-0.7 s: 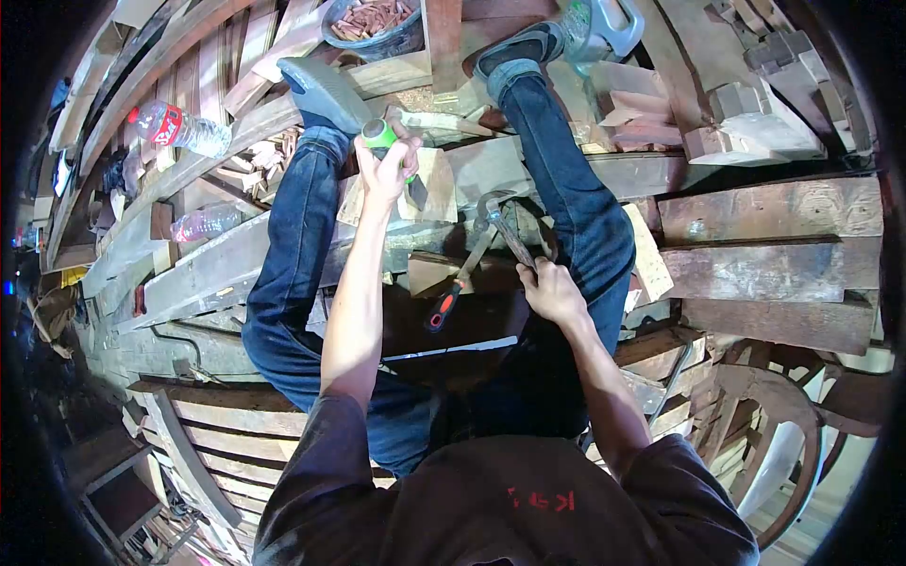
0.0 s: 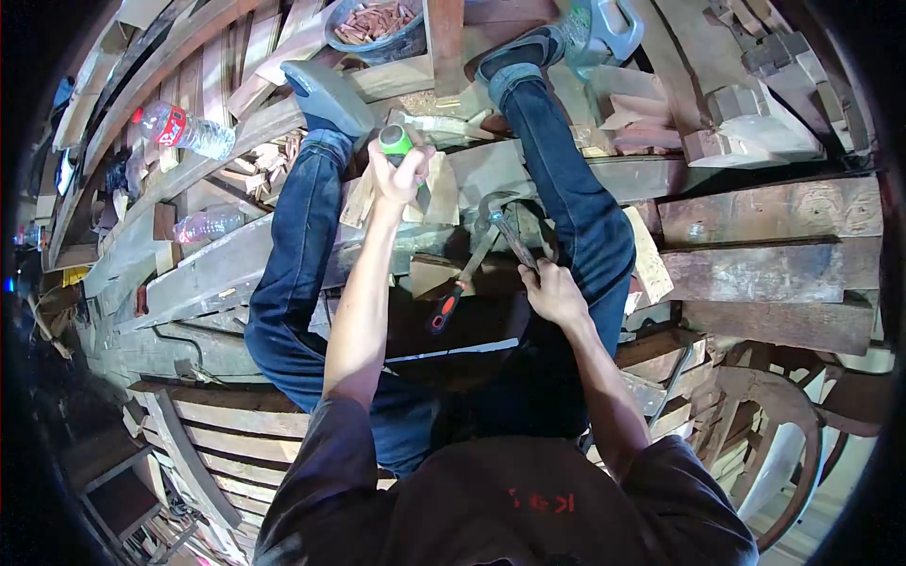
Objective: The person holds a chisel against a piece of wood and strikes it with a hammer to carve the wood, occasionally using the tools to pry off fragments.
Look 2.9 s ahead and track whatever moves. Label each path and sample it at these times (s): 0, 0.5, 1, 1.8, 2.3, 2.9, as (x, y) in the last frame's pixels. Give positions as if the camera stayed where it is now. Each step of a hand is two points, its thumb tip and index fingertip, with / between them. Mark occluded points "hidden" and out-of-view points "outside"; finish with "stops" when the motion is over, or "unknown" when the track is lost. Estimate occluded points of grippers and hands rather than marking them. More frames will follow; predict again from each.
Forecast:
metal claw hammer: (515, 242) (546, 157) (493, 100) (472, 110) (473, 162) (494, 209)
left hand: (425, 148)/(418, 159) (428, 151)/(426, 161) (429, 154)/(426, 161) (432, 152)/(429, 161) (424, 152)/(421, 161) (397, 147)/(399, 151)
right hand: (525, 266)/(538, 275) (567, 225)/(591, 247) (530, 175)/(568, 185) (499, 195)/(540, 199) (516, 216)/(552, 219) (506, 231)/(520, 240)

